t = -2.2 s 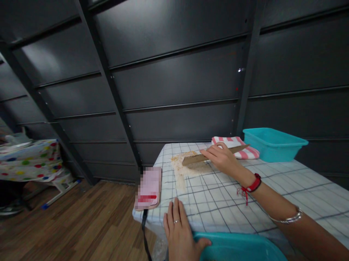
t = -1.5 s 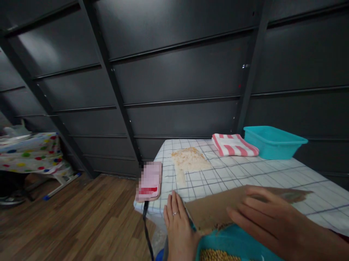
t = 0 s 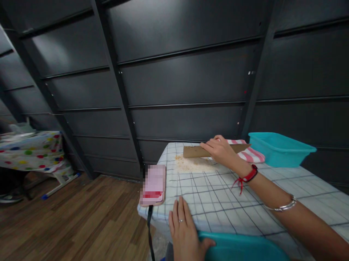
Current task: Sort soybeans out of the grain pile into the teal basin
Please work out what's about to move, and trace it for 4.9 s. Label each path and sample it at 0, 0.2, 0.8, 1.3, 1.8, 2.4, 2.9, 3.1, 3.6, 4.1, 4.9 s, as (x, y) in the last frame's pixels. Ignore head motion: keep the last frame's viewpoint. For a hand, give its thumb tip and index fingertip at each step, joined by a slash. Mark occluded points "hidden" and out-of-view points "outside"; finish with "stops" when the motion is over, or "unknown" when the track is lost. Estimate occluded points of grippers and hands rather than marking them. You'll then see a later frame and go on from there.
brown cardboard sheet: (210, 151) (214, 153) (215, 149) (185, 142) (189, 145) (181, 146) (195, 148) (190, 147) (197, 151) (218, 156) (197, 161)
left hand: (202, 236)/(186, 201) (203, 238)/(186, 201) (205, 235)/(186, 200) (204, 239)/(184, 200) (203, 240)/(183, 199) (204, 239)/(184, 199) (204, 242)/(184, 200) (204, 240)/(184, 200) (203, 237)/(183, 199) (202, 234)/(186, 199) (207, 238)/(187, 200)
right hand: (209, 147)/(201, 147) (214, 150)/(205, 150) (216, 145)/(208, 144) (181, 137)/(182, 138) (191, 138)/(189, 141) (184, 141)/(182, 145) (199, 140)/(196, 145) (196, 140)/(192, 144) (204, 143)/(199, 147) (219, 153)/(212, 151) (204, 172)/(200, 173)

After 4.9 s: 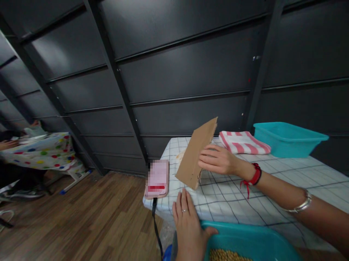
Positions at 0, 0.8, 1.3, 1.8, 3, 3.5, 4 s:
brown cardboard sheet: (195, 154) (181, 153) (185, 154) (176, 152) (214, 153) (210, 156) (214, 160)
left hand: (208, 227)/(188, 192) (207, 227)/(186, 192) (207, 229)/(185, 191) (206, 228)/(186, 192) (205, 221)/(189, 190) stops
right hand: (202, 164)/(198, 166) (186, 146)/(181, 152) (189, 141)/(186, 148) (181, 139)/(177, 145) (213, 156)/(207, 156) (212, 157)/(207, 158) (223, 160)/(216, 160)

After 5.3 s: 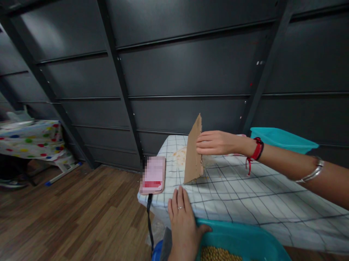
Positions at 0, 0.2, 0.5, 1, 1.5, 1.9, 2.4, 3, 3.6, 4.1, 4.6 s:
brown cardboard sheet: (194, 152) (195, 153) (197, 152) (202, 155) (205, 155) (208, 152) (207, 158) (209, 157) (221, 162) (229, 167) (234, 174)
left hand: (202, 226)/(184, 190) (202, 226)/(185, 190) (202, 226)/(185, 190) (202, 226)/(184, 190) (201, 223)/(186, 189) (201, 223)/(186, 190) (201, 224)/(185, 190) (201, 223)/(186, 190) (202, 220)/(188, 189) stops
right hand: (202, 150)/(198, 151) (201, 148)/(198, 150) (201, 145)/(199, 149) (206, 149)/(199, 152) (209, 148)/(197, 148) (218, 146)/(213, 148) (217, 152)/(208, 154) (220, 151)/(207, 152) (233, 156)/(216, 154) (245, 162)/(227, 158) (254, 167)/(233, 164)

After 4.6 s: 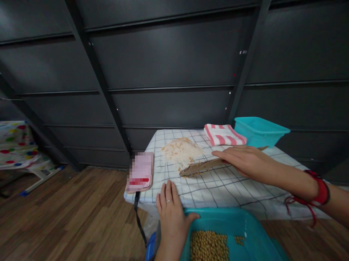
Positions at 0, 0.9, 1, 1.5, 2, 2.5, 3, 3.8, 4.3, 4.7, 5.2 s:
brown cardboard sheet: (215, 164) (217, 164) (217, 166) (218, 169) (221, 171) (233, 186) (228, 173) (222, 158) (219, 159) stops
right hand: (233, 156)/(214, 154) (236, 159)/(215, 158) (235, 160)/(215, 159) (236, 161)/(215, 161) (240, 163)/(217, 163) (254, 178)/(229, 182) unknown

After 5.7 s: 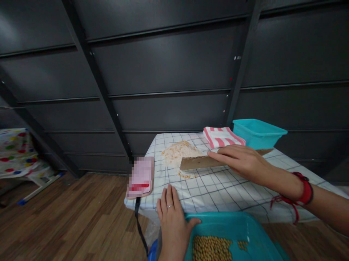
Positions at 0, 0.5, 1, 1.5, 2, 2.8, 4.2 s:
brown cardboard sheet: (217, 159) (221, 162) (220, 168) (221, 171) (222, 174) (219, 176) (226, 186)
right hand: (228, 156)/(208, 155) (230, 170)/(212, 166) (229, 173)/(212, 171) (232, 178)/(215, 177) (233, 179)/(216, 177) (231, 180)/(215, 177) (243, 193)/(224, 190)

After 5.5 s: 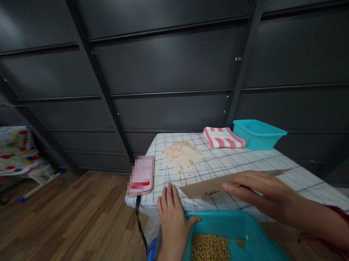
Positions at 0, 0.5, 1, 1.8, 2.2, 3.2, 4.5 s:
brown cardboard sheet: (226, 183) (228, 190) (236, 187) (236, 177) (235, 171) (232, 171) (232, 186)
right hand: (237, 195)/(225, 191) (250, 199)/(234, 200) (264, 203)/(239, 197) (258, 177)/(232, 175) (253, 174)/(228, 172) (248, 170)/(225, 167) (251, 195)/(238, 194)

